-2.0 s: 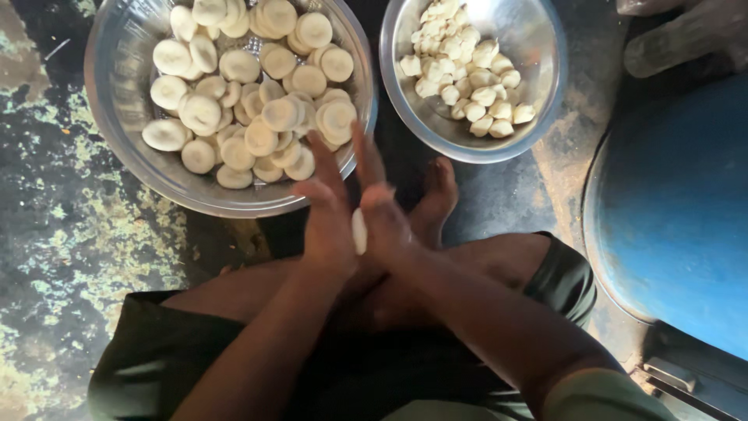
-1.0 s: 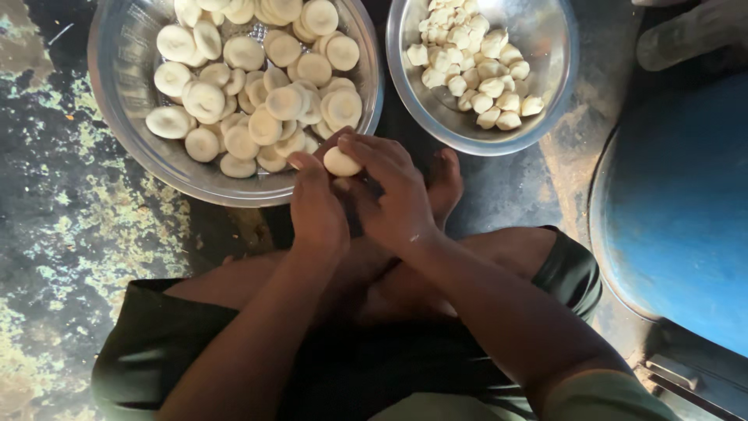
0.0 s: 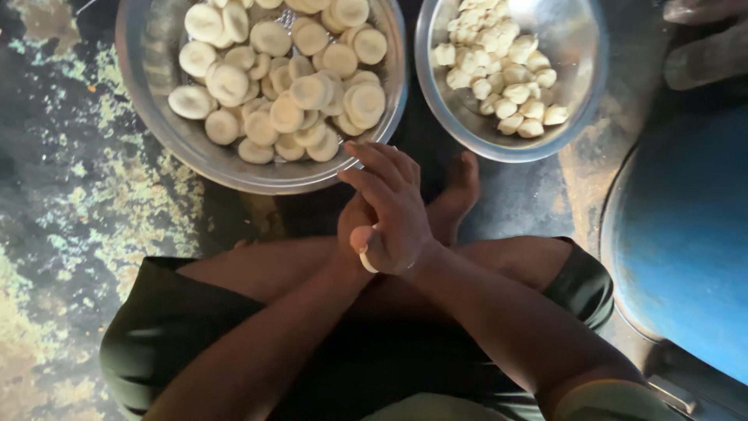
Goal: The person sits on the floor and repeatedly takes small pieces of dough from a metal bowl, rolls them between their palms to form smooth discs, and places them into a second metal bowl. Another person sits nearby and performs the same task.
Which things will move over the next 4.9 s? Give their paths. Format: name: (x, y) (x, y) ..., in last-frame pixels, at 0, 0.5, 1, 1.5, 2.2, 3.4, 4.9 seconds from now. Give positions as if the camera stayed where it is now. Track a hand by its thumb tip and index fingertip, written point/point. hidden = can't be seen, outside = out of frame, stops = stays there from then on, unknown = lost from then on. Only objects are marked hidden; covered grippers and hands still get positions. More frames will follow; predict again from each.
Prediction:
pale dough piece: (368, 260) (371, 226) (370, 145) hidden hidden hidden hidden
pale dough piece: hidden hidden hidden hidden (416, 113) hidden (384, 238)
left hand: (373, 206)/(391, 168) (355, 159)/(369, 159) (250, 110)/(264, 101) (287, 104)/(301, 104) (341, 119)/(362, 122) (330, 208)/(360, 145) (391, 187)/(353, 138)
right hand: (353, 229)/(349, 167) (380, 181)/(365, 150) (386, 163)/(382, 157) (456, 95)/(466, 76) (435, 126)/(434, 119) (349, 235)/(360, 142) (447, 200)/(392, 134)

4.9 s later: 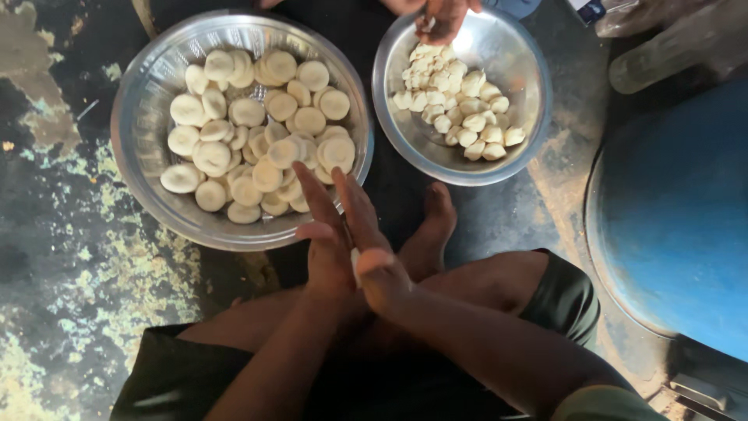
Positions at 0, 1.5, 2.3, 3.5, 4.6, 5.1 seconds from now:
pale dough piece: (355, 265) (346, 208) (318, 248) (330, 263) hidden hidden
pale dough piece: hidden hidden hidden hidden (468, 127) (326, 254)
left hand: (355, 218)/(315, 178) (307, 196)/(357, 193) (269, 197)/(336, 180) (208, 182)/(235, 166) (277, 176)/(298, 175) (276, 207)/(360, 183)
right hand: (399, 221)/(345, 170) (368, 197)/(364, 160) (341, 252)/(321, 231) (337, 250)/(328, 235) (461, 133)/(468, 118) (333, 260)/(347, 241)

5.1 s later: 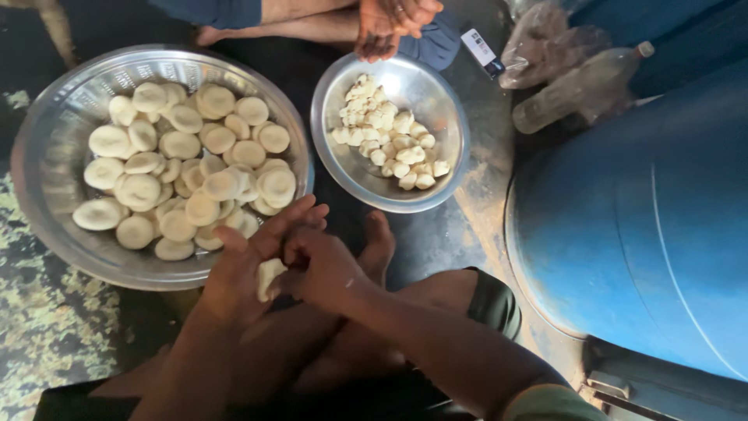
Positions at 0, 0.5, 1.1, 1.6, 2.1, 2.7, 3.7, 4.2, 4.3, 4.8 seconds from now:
pale dough piece: (271, 278) (273, 260) (298, 258) hidden hidden (315, 268) (297, 274) (271, 229) (276, 226) (266, 274)
left hand: (216, 233)/(303, 205) (228, 232)/(279, 200) (264, 252)/(295, 200) (285, 239)/(280, 197) (286, 237)/(276, 197) (301, 244)/(265, 200) (252, 223)/(262, 196) (233, 233)/(276, 220) (231, 233)/(271, 219) (216, 233)/(278, 212)
right hand: (279, 285)/(292, 264) (283, 259)/(287, 246) (291, 236)/(306, 189) (279, 244)/(301, 173) (300, 276)/(299, 212) (319, 241)/(302, 181) (331, 221)/(292, 188) (285, 248)/(281, 216) (284, 243)/(283, 213) (287, 279)/(271, 262)

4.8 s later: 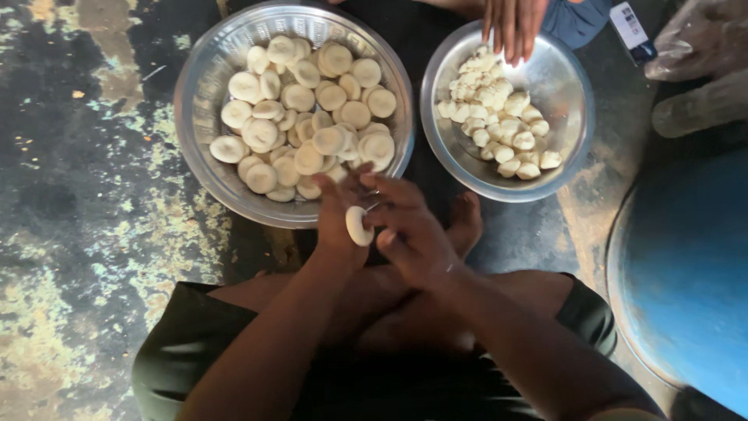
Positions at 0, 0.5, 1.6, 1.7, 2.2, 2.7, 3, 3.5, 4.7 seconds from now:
pale dough piece: (359, 226) (388, 265) (347, 100) stops
pale dough piece: hidden hidden hidden hidden (500, 160) (455, 172) (365, 218) (367, 211) (386, 233)
left hand: (316, 178)/(373, 171) (376, 212)/(397, 185) (259, 140)/(281, 137) (266, 137)/(286, 136) (296, 138)/(310, 140) (340, 149)/(353, 146) (324, 161)/(395, 152) (325, 169)/(389, 152) (363, 211)/(375, 188)
right hand: (378, 235)/(365, 215) (355, 223)/(364, 175) (379, 191)/(375, 181) (390, 184)/(389, 179) (503, 166)/(515, 155) (459, 174)/(463, 166) (365, 226)/(377, 210) (373, 209)/(382, 198) (386, 208)/(389, 148)

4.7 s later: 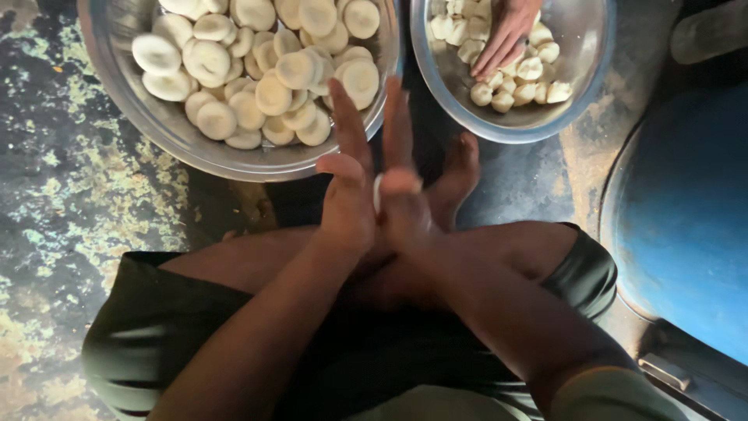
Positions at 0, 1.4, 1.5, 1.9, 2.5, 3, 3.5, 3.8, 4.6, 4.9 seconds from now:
pale dough piece: (378, 194) (403, 210) (396, 205) (396, 201) (361, 137) (339, 172) (365, 229) (368, 230) (373, 200) (327, 32)
left hand: (350, 167)/(364, 140) (372, 166)/(360, 99) (366, 159)/(363, 95) (354, 149)/(374, 89) (318, 130)/(373, 123) (268, 124)/(331, 111) (359, 156)/(403, 145) (387, 183)/(394, 166) (236, 79)/(253, 74) (237, 67)/(258, 70)
right hand: (384, 165)/(388, 86) (456, 196)/(399, 99) (455, 175)/(388, 103) (462, 166)/(408, 90) (378, 169)/(385, 125) (337, 225)/(341, 176) (362, 200)/(356, 142) (363, 190)/(364, 133) (380, 190)/(370, 175) (428, 126)/(432, 112)

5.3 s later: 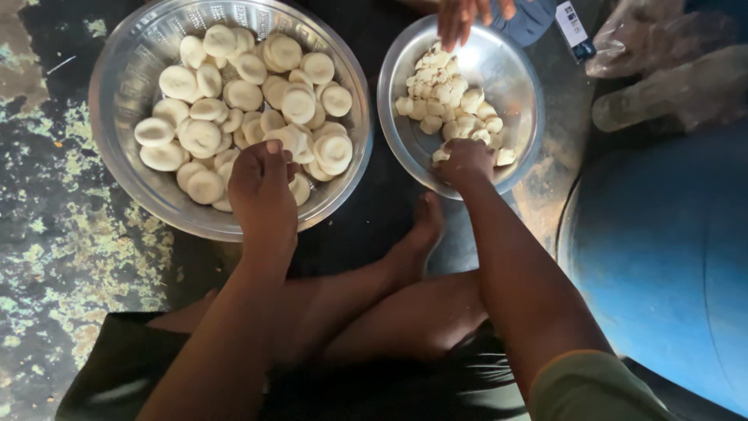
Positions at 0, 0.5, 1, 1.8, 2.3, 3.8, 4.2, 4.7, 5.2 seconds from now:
pale dough piece: (442, 157) (423, 148) (335, 237) (358, 241) (374, 244) (365, 271) (369, 268) (378, 226) (346, 195)
left hand: (274, 147)/(282, 153) (316, 159)/(327, 154) (294, 184)/(358, 165) (327, 212)/(358, 172) (367, 228)/(370, 166) (355, 233)/(339, 183) (371, 232)/(328, 177) (334, 189)/(371, 186) (293, 189)/(338, 176)
right hand: (440, 168)/(447, 153) (432, 155)/(430, 146) (336, 239)/(353, 229) (348, 230)/(339, 172) (420, 209)/(406, 175) (402, 224)/(360, 161) (409, 208)/(366, 156) (461, 186)/(413, 135) (355, 210)/(354, 183)

